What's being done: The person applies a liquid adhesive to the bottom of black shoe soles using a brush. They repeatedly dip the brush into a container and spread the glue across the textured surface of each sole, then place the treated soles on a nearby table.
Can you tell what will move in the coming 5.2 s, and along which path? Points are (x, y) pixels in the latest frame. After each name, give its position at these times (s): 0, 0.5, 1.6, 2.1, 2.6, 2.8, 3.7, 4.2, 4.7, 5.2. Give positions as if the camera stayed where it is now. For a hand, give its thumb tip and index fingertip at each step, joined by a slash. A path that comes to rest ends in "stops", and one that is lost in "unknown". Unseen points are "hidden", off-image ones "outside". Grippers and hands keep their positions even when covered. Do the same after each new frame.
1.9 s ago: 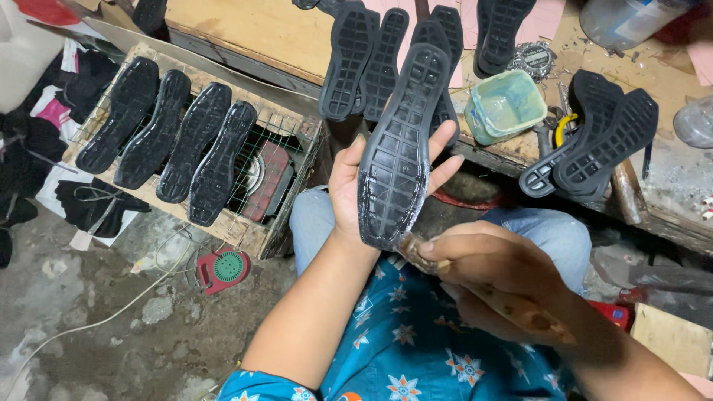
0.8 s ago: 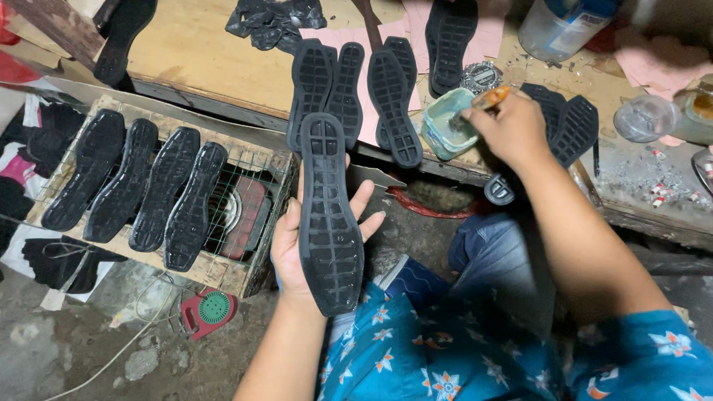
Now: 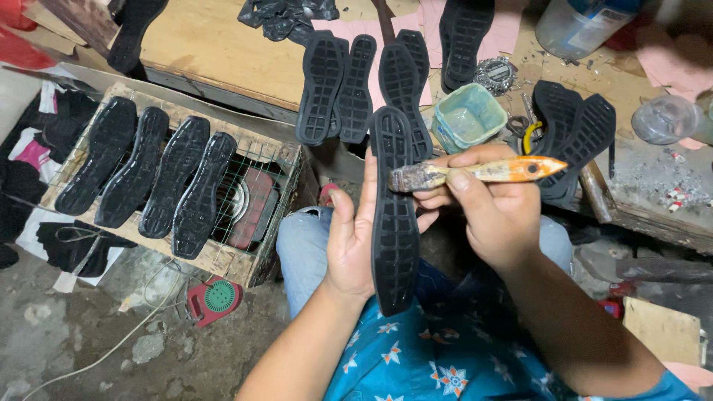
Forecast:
glue brush with orange-tipped wooden handle: (478, 173) (448, 239) (486, 195) (483, 172) (462, 205) (469, 227) (496, 95) (487, 100) (540, 154) (504, 201)
black rubber shoe sole: (394, 209) (388, 205) (390, 224) (389, 236) (362, 254) (361, 254) (344, 253) (343, 250) (352, 257) (359, 263)
left hand: (329, 192)/(378, 144) (325, 185)/(365, 144) (318, 199)/(390, 158) (315, 203)/(396, 170) (321, 212)/(384, 184) (322, 215)/(378, 185) (305, 215)/(368, 193) (312, 219)/(367, 191) (322, 228)/(384, 192) (340, 241)/(391, 199)
right hand: (461, 176)/(460, 164) (421, 244)/(423, 228) (453, 198)/(466, 181) (454, 175)/(466, 163) (447, 210)/(449, 196) (439, 222)/(443, 206) (474, 102)/(486, 91) (468, 108)/(477, 97) (503, 162)/(515, 148) (467, 203)/(477, 188)

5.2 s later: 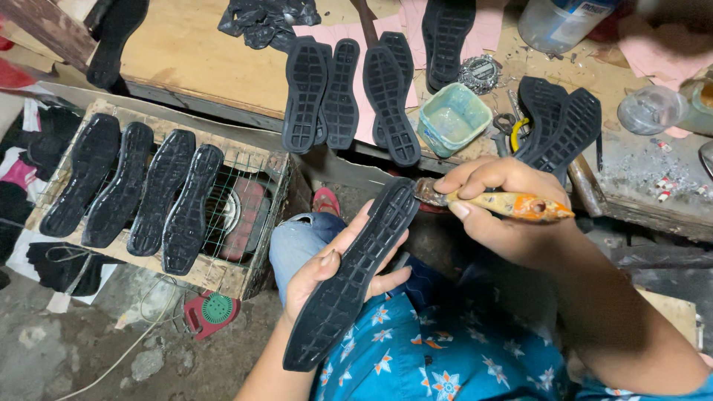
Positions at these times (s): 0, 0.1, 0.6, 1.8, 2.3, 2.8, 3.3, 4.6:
glue brush with orange-tipped wooden handle: (494, 203) (484, 198) (477, 216) (452, 275) (451, 248) (446, 294) (480, 198) (414, 239)
black rubber shoe sole: (351, 273) (353, 273) (345, 261) (352, 243) (361, 233) (362, 222) (371, 240) (364, 192)
left hand: (330, 253)/(382, 206) (334, 256)/(386, 207) (314, 244)/(370, 191) (303, 239)/(367, 179) (308, 218)/(382, 176) (307, 197)/(377, 163) (320, 219)/(391, 175) (290, 157)/(370, 126)
right hand: (457, 206)/(465, 192) (457, 207)/(462, 191) (451, 223)/(458, 207) (426, 272)/(424, 249) (424, 264)/(426, 238) (423, 294)/(417, 269) (448, 210)/(452, 194) (387, 252)/(385, 238)

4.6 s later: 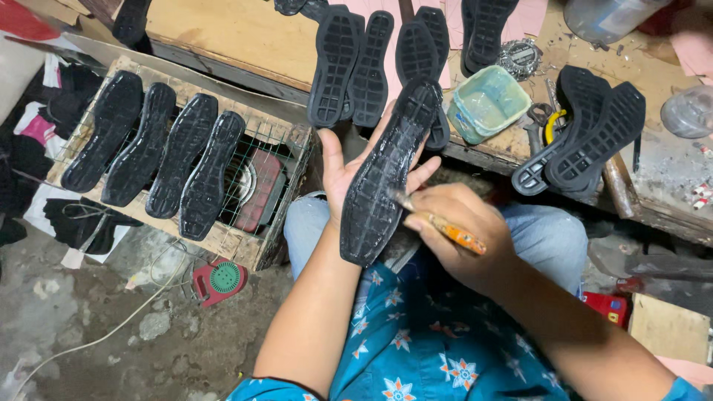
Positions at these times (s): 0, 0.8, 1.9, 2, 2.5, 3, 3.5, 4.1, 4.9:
glue brush with orange-tipped wooden handle: (438, 223) (501, 130) (525, 159) (500, 170) (463, 235) (458, 239) (500, 92) (539, 108) (448, 259)
black rubber shoe sole: (388, 172) (375, 223) (353, 220) (361, 202) (372, 190) (373, 159) (363, 178) (365, 170) (374, 163)
left hand: (315, 130)/(401, 103) (325, 180)/(401, 159) (296, 180)/(380, 164) (289, 179)/(381, 161) (294, 168)/(392, 160) (293, 143)/(386, 117) (285, 160)/(378, 134) (287, 154)/(381, 131) (295, 150)/(386, 122)
right hand: (408, 234)/(408, 219) (469, 135)/(472, 125) (495, 157)/(499, 143) (475, 174)/(478, 155) (436, 233)/(435, 211) (457, 242)/(463, 227) (474, 95)/(492, 77) (516, 115)/(519, 104) (428, 265)/(427, 240)

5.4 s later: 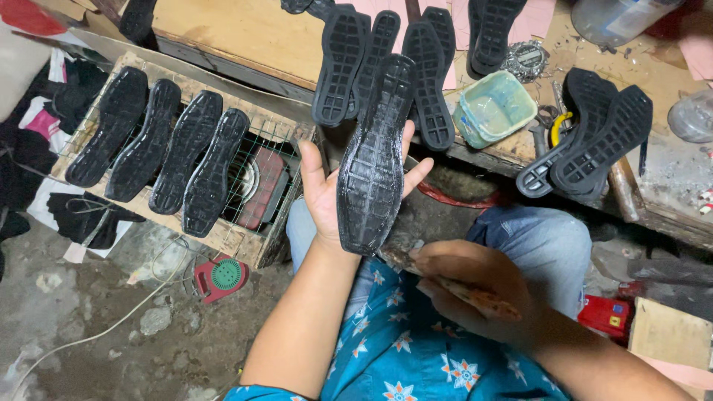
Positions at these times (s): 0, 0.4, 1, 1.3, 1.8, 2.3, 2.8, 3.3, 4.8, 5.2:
glue brush with orange-tipped wooden handle: (450, 285) (440, 305) (428, 285) (461, 286) (425, 315) (493, 196) (437, 200) (409, 159) (424, 210) (425, 205)
black rubber shoe sole: (375, 155) (376, 148) (384, 147) (375, 152) (392, 164) (381, 202) (324, 232) (326, 229) outside (185, 1)
left hand: (296, 143)/(388, 111) (297, 138)/(387, 102) (308, 134)/(394, 102) (301, 136)/(387, 105) (316, 142)/(410, 122) (314, 185)/(391, 160) (260, 223)/(336, 196) (269, 220)/(336, 203) (172, 28)/outside (176, 28)/(164, 16)
right hand: (428, 289)/(424, 262) (414, 303)/(412, 280) (414, 290)/(407, 270) (434, 286)/(432, 271) (400, 309)/(391, 289) (465, 204)/(466, 185) (426, 214)/(420, 186) (396, 163)/(379, 129) (409, 212)/(400, 207) (411, 218)/(402, 206)

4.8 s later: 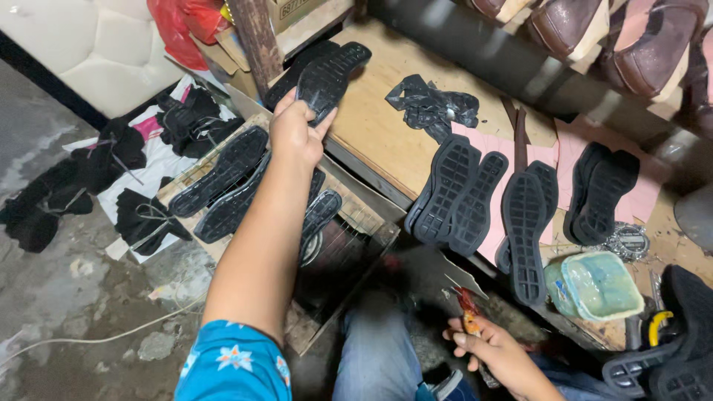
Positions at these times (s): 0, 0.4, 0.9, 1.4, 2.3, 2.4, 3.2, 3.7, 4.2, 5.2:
glue brush with orange-tipped wooden handle: (475, 340) (474, 333) (466, 331) hidden hidden hidden hidden (461, 330) (513, 390) (594, 261)
black rubber shoe sole: (292, 76) (292, 76) (306, 68) (297, 71) (267, 86) (265, 87) (301, 79) (307, 79) stops
black rubber shoe sole: (525, 237) (525, 237) (525, 237) (525, 237) (525, 237) (525, 237) (525, 237) (525, 237) (525, 237) outside
left hand: (312, 111)/(302, 78) (308, 105)/(301, 93) (292, 94)/(271, 81) (285, 101)/(264, 76) (240, 122)/(226, 93) (238, 124)/(223, 96) (292, 107)/(264, 82) (363, 169)/(359, 155) (497, 294)/(520, 262) (386, 360)/(413, 333)
right hand: (459, 337)/(448, 325) (458, 343)/(449, 323) (445, 339)/(442, 324) (440, 327)/(434, 312) (446, 331)/(447, 316) (447, 329)/(450, 316) (444, 336)/(445, 326) (447, 339)/(441, 333) (493, 388)/(485, 368) (568, 267)/(576, 250)

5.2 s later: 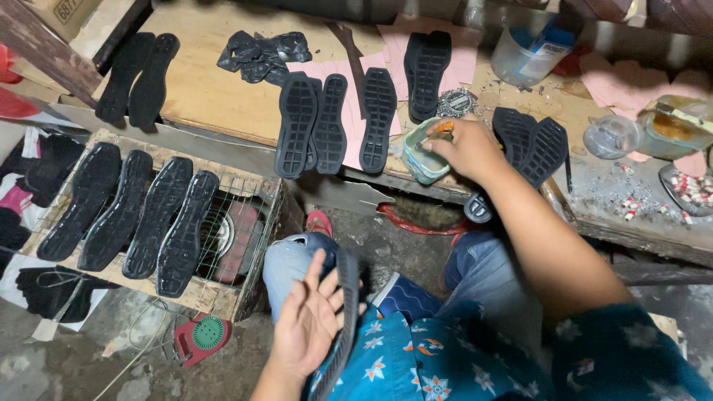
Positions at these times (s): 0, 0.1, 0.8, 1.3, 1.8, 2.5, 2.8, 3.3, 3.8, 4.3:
glue brush with orange-tipped wooden handle: (441, 133) (437, 134) (477, 140) (483, 183) (474, 193) (443, 248) (475, 181) (477, 126) (447, 134) (482, 157)
black rubber shoe sole: (341, 325) (349, 335) (328, 214) (351, 230) (348, 230) (346, 232) (343, 243) (327, 248) (324, 248) (332, 232)
left hand: (300, 288)/(324, 258) (331, 309)/(336, 266) (302, 188)/(330, 164) (314, 242)/(369, 181) (310, 247)/(367, 181) (306, 253)/(367, 179) (298, 260)/(370, 190) (289, 261)/(347, 194) (287, 253)/(334, 200) (291, 254)/(348, 187)
right hand: (425, 147)/(427, 131) (421, 151)/(424, 134) (463, 146)/(466, 135) (453, 194)/(458, 178) (439, 196)/(444, 183) (413, 255)/(411, 240) (441, 187)/(445, 174) (450, 136)/(457, 127) (426, 139)/(442, 135) (465, 161)/(460, 155)

